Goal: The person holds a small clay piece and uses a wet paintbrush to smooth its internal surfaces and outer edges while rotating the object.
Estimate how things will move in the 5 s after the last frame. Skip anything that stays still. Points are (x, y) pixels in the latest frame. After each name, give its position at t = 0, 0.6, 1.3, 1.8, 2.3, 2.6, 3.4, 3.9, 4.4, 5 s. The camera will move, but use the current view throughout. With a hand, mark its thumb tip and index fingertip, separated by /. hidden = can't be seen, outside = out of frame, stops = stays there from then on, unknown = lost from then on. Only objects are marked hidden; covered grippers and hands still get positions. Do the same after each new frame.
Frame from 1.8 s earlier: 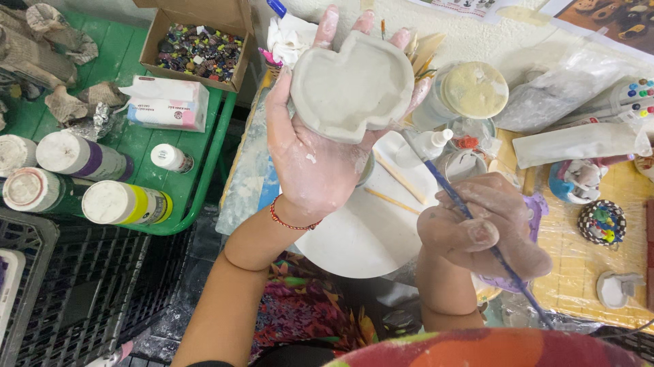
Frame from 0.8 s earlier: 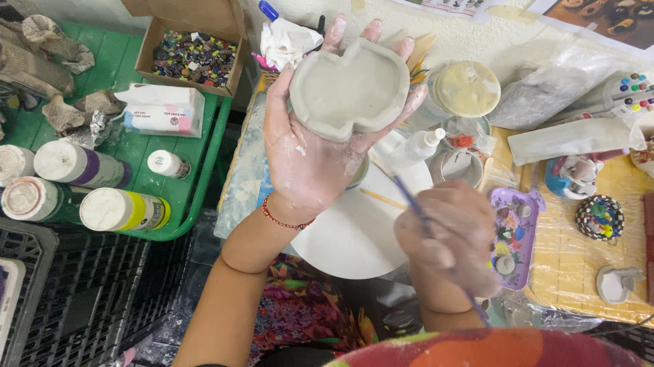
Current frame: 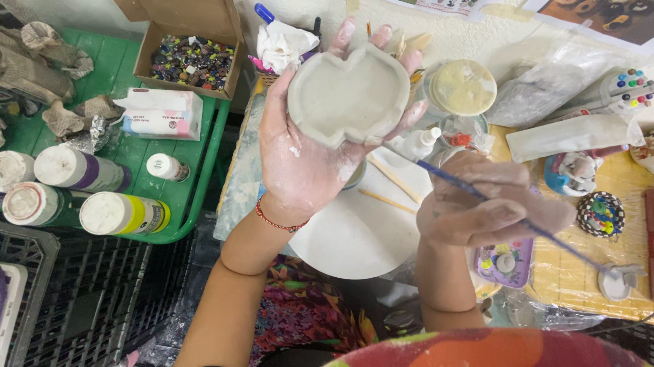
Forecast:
grey clay dish: (348, 96) (355, 102) (370, 108) (369, 108) (367, 107) (368, 109) (368, 105) (365, 101) (374, 120) (373, 107)
blue-handled paintbrush: (496, 206) (488, 217) (523, 194) (547, 183) (445, 225) (445, 227) (468, 216) (542, 220) (570, 153) (550, 231)
left hand: (289, 61)/(355, 16) (305, 64)/(373, 30) (322, 62)/(394, 46) (327, 65)/(400, 46) (312, 65)/(385, 39) (310, 65)/(381, 43) (316, 59)/(386, 32) (313, 59)/(380, 26) (336, 62)/(413, 40) (321, 57)/(387, 20)
right hand: (515, 203)/(524, 186) (494, 213)/(512, 207) (486, 176)/(554, 202) (513, 167)/(573, 187) (443, 192)/(458, 207) (439, 204)/(460, 216) (476, 209)/(490, 206) (545, 217)/(565, 204) (583, 161)/(622, 150) (581, 241)/(582, 203)

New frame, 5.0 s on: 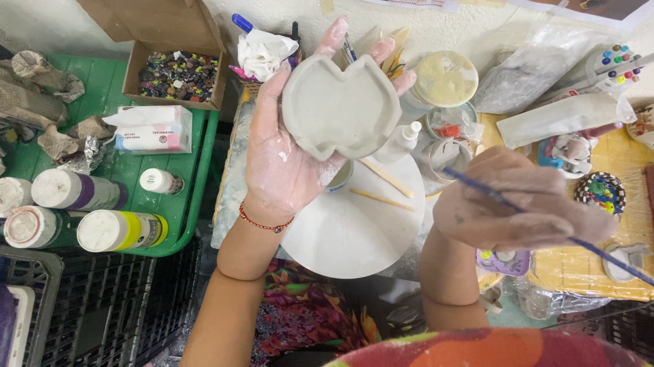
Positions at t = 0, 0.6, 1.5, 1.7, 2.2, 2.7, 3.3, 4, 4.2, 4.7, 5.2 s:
grey clay dish: (340, 107) (340, 108) (342, 108) (337, 109) (333, 108) (330, 106) (292, 106) (293, 121) (296, 123) (348, 116) (324, 98)
blue-handled paintbrush: (531, 216) (526, 206) (526, 195) (523, 189) (515, 210) (531, 161) (496, 221) (412, 120) (440, 119) (502, 119) (479, 105)
left hand: (281, 62)/(345, 20) (280, 62)/(345, 20) (277, 65)/(345, 18) (272, 66)/(341, 15) (263, 73)/(331, 15) (236, 80)/(323, 18) (224, 130)/(244, 41) (199, 158)/(226, 65) (200, 154)/(230, 63) (235, 127)/(320, 73) (214, 117)/(307, 68)
right hand: (562, 224)/(560, 185) (543, 210)/(604, 195) (549, 184)/(552, 169) (545, 183)/(555, 169) (524, 197)/(532, 183) (538, 178)/(553, 159) (496, 219)/(476, 190) (315, 193)/(399, 140) (331, 180)/(413, 135) (388, 150)/(474, 152) (417, 137)/(470, 134)

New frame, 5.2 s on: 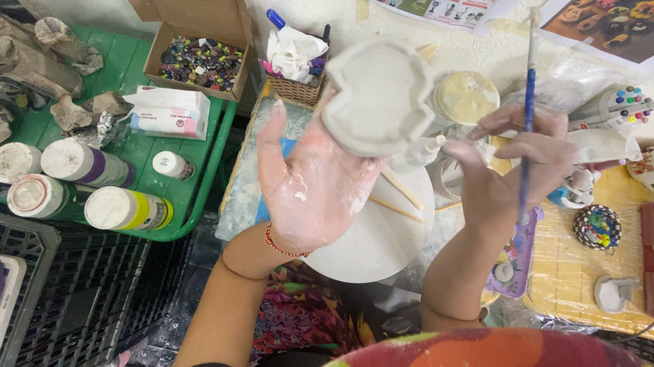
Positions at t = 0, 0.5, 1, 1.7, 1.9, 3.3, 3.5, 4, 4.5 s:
grey clay dish: (379, 98) (360, 83) (362, 84) (353, 81) (357, 83) (329, 79) (338, 82) (341, 72) (353, 74)
blue-handled paintbrush: (528, 124) (474, 197) (476, 192) (474, 200) (470, 193) (484, 204) (448, 207) (488, 201) (524, 192)
left hand: (270, 103)/(363, 66) (270, 115)/(340, 50) (267, 115)/(354, 65) (263, 127)/(336, 63) (268, 130)/(337, 63) (257, 139)/(317, 61) (265, 140)/(323, 64) (257, 104)/(334, 62) (263, 98)/(347, 50)
right hand: (460, 148)/(512, 152) (493, 219)/(468, 189) (494, 200)/(468, 179) (475, 208)/(471, 191) (466, 186)/(477, 180) (481, 190)/(484, 186) (454, 202)/(470, 190) (502, 183)/(507, 181) (524, 175)/(523, 164)

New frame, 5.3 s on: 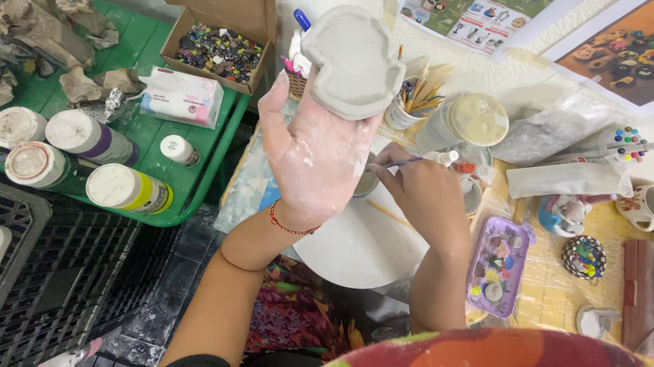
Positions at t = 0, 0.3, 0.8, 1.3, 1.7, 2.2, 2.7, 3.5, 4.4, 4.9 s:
grey clay dish: (354, 62) (358, 62) (384, 85) (376, 85) (384, 94) (375, 86) (386, 91) stops
blue-handled paintbrush: (409, 161) (427, 153) (459, 231) (473, 234) (442, 232) (521, 222) (530, 221) (532, 216) (491, 244) (455, 234)
left hand: (273, 80)/(346, 43) (277, 78)/(350, 45) (311, 108)/(378, 63) (301, 117)/(365, 65) (299, 127)/(366, 67) (279, 121)/(359, 70) (288, 115)/(370, 67) (295, 108)/(376, 62) (291, 99)/(373, 55) (292, 103)/(372, 69)
right hand: (376, 166)/(384, 164) (411, 151)/(415, 156) (457, 237)/(456, 207) (475, 238)/(482, 216) (440, 230)/(446, 208) (524, 221)/(518, 203) (536, 216)/(526, 202) (541, 211)/(542, 192) (486, 231)/(482, 203) (447, 230)/(446, 205)

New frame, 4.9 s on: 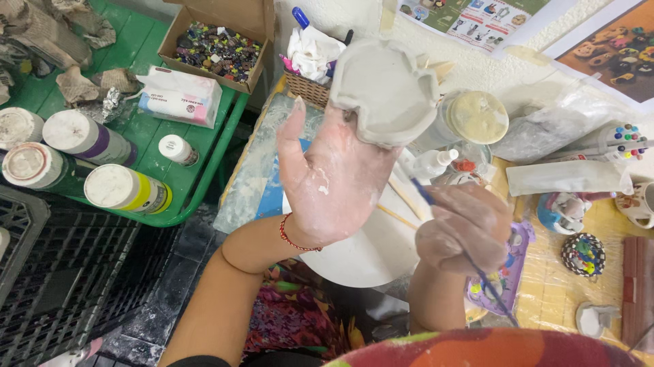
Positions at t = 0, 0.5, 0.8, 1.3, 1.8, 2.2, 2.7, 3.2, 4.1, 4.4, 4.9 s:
blue-handled paintbrush: (455, 234) (472, 224) (544, 207) (417, 234) (541, 205) (427, 242) (523, 225) (518, 231) (441, 242) (471, 242) (558, 225)
left hand: (289, 105)/(370, 70) (289, 96)/(379, 60) (292, 94)/(383, 58) (287, 92)/(372, 56) (293, 91)/(382, 54) (288, 94)/(369, 59) (292, 90)/(379, 55) (293, 90)/(376, 59) (298, 87)/(388, 58) (300, 89)/(388, 63) (303, 90)/(395, 60)
right hand: (446, 230)/(446, 205) (464, 217)/(456, 195) (540, 204)/(536, 188) (419, 235)/(420, 219) (533, 195)/(525, 182) (424, 235)/(431, 223) (513, 214)/(517, 202) (497, 205)/(510, 190) (433, 244)/(446, 234) (465, 238)/(462, 216) (549, 212)/(552, 197)

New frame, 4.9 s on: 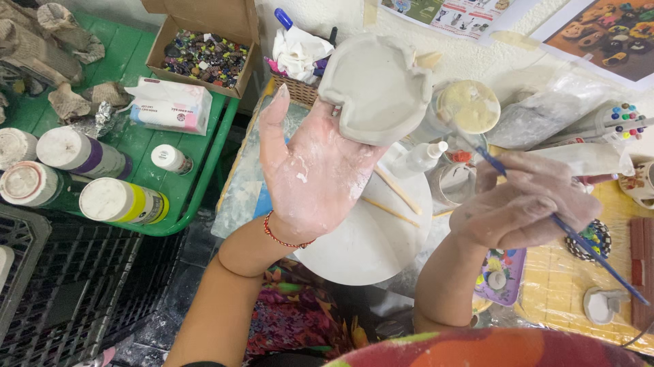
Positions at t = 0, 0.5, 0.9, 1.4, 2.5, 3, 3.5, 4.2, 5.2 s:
blue-handled paintbrush: (547, 211) (455, 205) (503, 205) (482, 216) (388, 244) (456, 231) (417, 236) (447, 233) (545, 211)
left hand: (276, 90)/(370, 53) (277, 100)/(368, 77) (281, 97)/(367, 66) (275, 95)/(359, 56) (278, 100)/(361, 60) (287, 104)/(365, 84) (280, 103)/(362, 82) (281, 108)/(360, 64) (268, 119)/(338, 53)
right hand: (537, 199)/(540, 183) (440, 200)/(450, 179) (499, 195)/(500, 177) (483, 199)/(478, 189) (389, 238)/(397, 222) (452, 210)/(450, 198) (422, 234)/(426, 214) (457, 229)/(461, 210) (554, 198)/(543, 191)

